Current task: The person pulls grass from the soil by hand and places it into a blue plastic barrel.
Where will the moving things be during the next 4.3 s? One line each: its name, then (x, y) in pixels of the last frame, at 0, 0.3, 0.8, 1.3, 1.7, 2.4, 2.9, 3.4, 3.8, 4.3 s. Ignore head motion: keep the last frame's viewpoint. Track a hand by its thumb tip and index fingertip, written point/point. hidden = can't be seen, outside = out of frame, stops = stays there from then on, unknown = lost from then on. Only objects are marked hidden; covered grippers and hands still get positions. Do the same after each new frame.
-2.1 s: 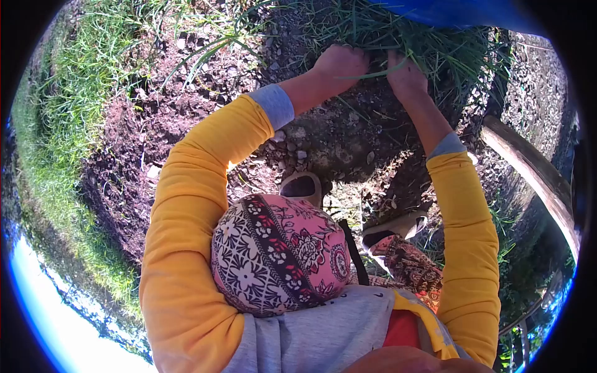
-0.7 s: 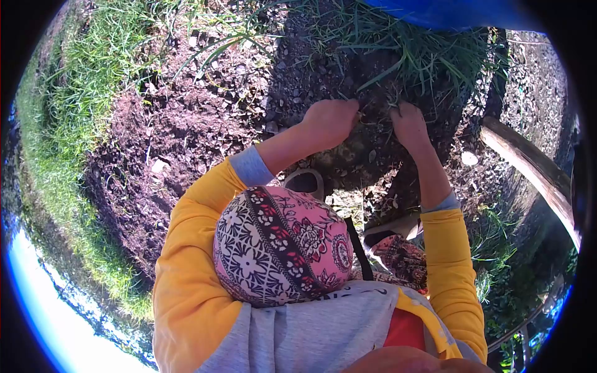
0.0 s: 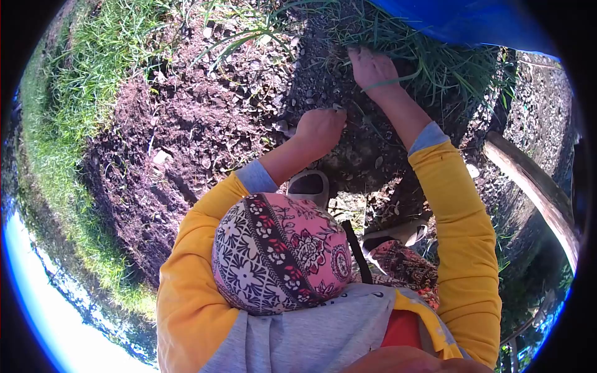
small bunch of weeds: (406, 104) (405, 99) (405, 92) (400, 120) (407, 123) (404, 121) (396, 117) (380, 99) (366, 85) hidden
left hand: (342, 127)/(334, 121) (333, 116)/(328, 113) (345, 87)/(356, 75) (342, 43)/(339, 40) (338, 62)/(339, 61) (336, 57)/(330, 54) (339, 93)/(335, 89) (328, 122)/(327, 120) (325, 60)/(315, 56) (325, 65)/(320, 64)
right hand: (359, 59)/(359, 54) (364, 52)/(368, 55) (402, 93)/(409, 91) (397, 123)/(404, 116) (404, 125)/(411, 120) (400, 123)/(407, 114) (393, 118)/(398, 111) (353, 62)/(358, 58) (364, 89)/(368, 81) (366, 44)/(367, 42)

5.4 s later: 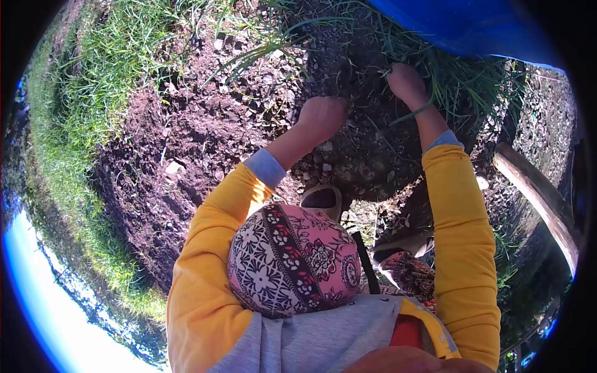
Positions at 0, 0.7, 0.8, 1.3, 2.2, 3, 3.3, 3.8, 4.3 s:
long-bladed grass tuft: (254, 53) (254, 53) (254, 53) (254, 53) (254, 53) (252, 91) (250, 140) (236, 61) (272, 117)
small bunch of weeds: (388, 72) (408, 120) (411, 122) (394, 126) (420, 128) (414, 142) (413, 137) (412, 148) (413, 134)
left hand: (346, 113)/(337, 109) (338, 78)/(331, 76) (336, 77)/(332, 75) (356, 107)/(347, 107) (351, 98)/(356, 82) (293, 73)/(292, 75) (306, 105)/(305, 102) (275, 42)/(273, 38) (322, 98)/(315, 99)
right hand: (392, 72)/(392, 72) (407, 118)/(412, 121) (408, 119)/(411, 121) (391, 122)/(393, 124) (416, 126)/(420, 123) (410, 141)/(414, 137) (409, 135)/(412, 129) (408, 147)/(413, 140) (405, 131)/(408, 125)

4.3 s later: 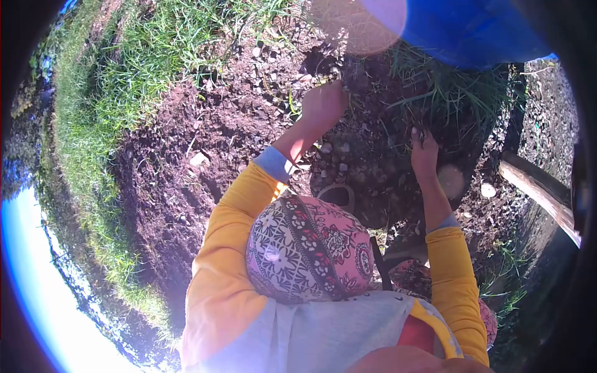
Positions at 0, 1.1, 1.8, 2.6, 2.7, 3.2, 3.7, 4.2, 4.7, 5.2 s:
blue plastic tub: (465, 31) (465, 31) outside outside outside stops
long-bladed grass tuft: (300, 104) (458, 189) hidden hidden hidden hidden hidden hidden hidden hidden
small bunch of weeds: (420, 133) (463, 163) hidden hidden hidden hidden hidden hidden hidden hidden
left hand: (342, 97)/(336, 99) (423, 185)/(440, 164) (455, 25)/outside (422, 2)/outside (390, 37)/(390, 20) (361, 87)/(362, 70) (328, 66)/(327, 54) (322, 7)/outside outside (427, 28)/(431, 16)
right hand: (412, 130)/(416, 126) (458, 167)/(457, 169) (529, 68)/(519, 59) (474, 49)/(470, 47) (447, 54)/(446, 50) (392, 47)/(393, 41) (511, 116)/(509, 105) unknown

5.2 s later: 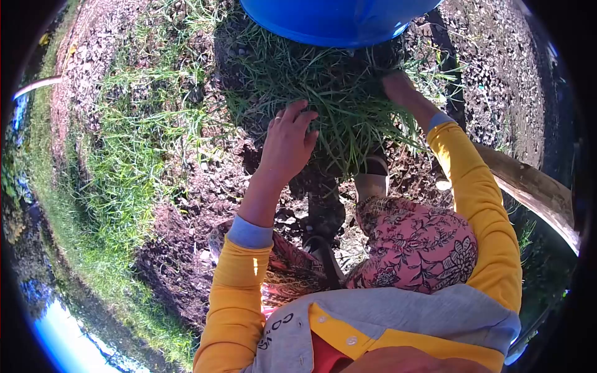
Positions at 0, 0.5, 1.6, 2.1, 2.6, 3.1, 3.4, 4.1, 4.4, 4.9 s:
grass clump with soil: (422, 82) (422, 82) (422, 82) (422, 82) (422, 82) (404, 90) (396, 91) (396, 99) (395, 101) (392, 105)
left hand: (312, 133)/(311, 115) (324, 132)/(324, 114) (320, 144)/(319, 126) (316, 146)/(315, 128) (283, 135)/(278, 123) (306, 139)/(302, 123) (298, 137)/(293, 122) (297, 152)/(290, 134) (294, 156)/(288, 139) (295, 161)/(288, 145)
right hand: (389, 84)/(387, 84) (367, 61)/(361, 60) (379, 69)/(380, 69) (381, 77)/(382, 78) (378, 77)/(382, 78) (393, 60)/(398, 56) (380, 67)/(385, 64) (389, 85)/(388, 83) (383, 84)/(381, 84) (381, 88)/(385, 89)

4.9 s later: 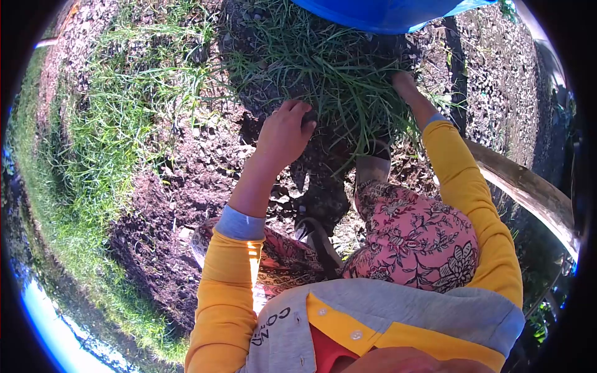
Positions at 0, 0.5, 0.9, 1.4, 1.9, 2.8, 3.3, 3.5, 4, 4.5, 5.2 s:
grass clump with soil: (403, 93) (403, 94) (406, 92) (406, 94) (405, 94) (435, 82) (429, 74) (424, 76) (422, 81) (416, 99) (425, 104)
left hand: (312, 126)/(306, 108) (323, 115)/(316, 103) (314, 104)/(308, 93) (306, 97)/(299, 88) (300, 99)/(293, 90) (336, 106)/(329, 93) (327, 102)/(322, 91) (330, 101)/(325, 89) (333, 104)/(328, 93) (340, 109)/(333, 96) (330, 99)/(322, 90)
right hand: (392, 76)/(395, 79) (392, 74)/(394, 78) (393, 75)/(397, 80) (396, 76)/(399, 81) (394, 76)/(399, 81) (441, 61)/(446, 69) (429, 61)/(434, 68) (422, 66)/(429, 71) (418, 74)/(424, 77) (403, 87)/(408, 89) (417, 97)/(424, 100)

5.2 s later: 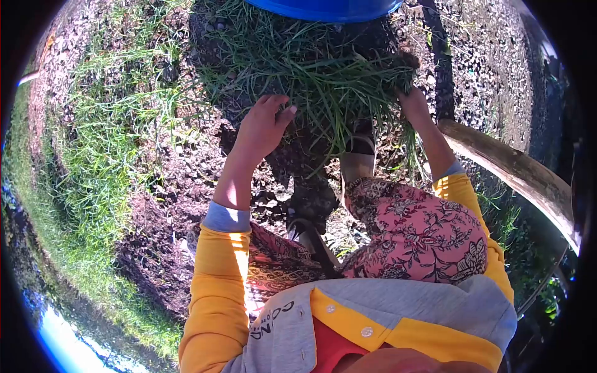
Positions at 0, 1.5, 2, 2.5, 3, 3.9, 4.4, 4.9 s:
left hand: (293, 108)/(285, 98) (314, 107)/(307, 97) (303, 108)/(296, 96) (303, 119)/(297, 106) (285, 119)/(278, 108) (278, 126)/(270, 115) (290, 126)/(281, 115) (283, 124)/(275, 114)
right hand: (395, 86)/(403, 88) (406, 82)/(414, 84) (442, 220)/(448, 212) (382, 81)/(397, 83) (395, 72)/(397, 80) (336, 69)/(338, 73) (337, 72)/(336, 74) (339, 82)/(339, 82)

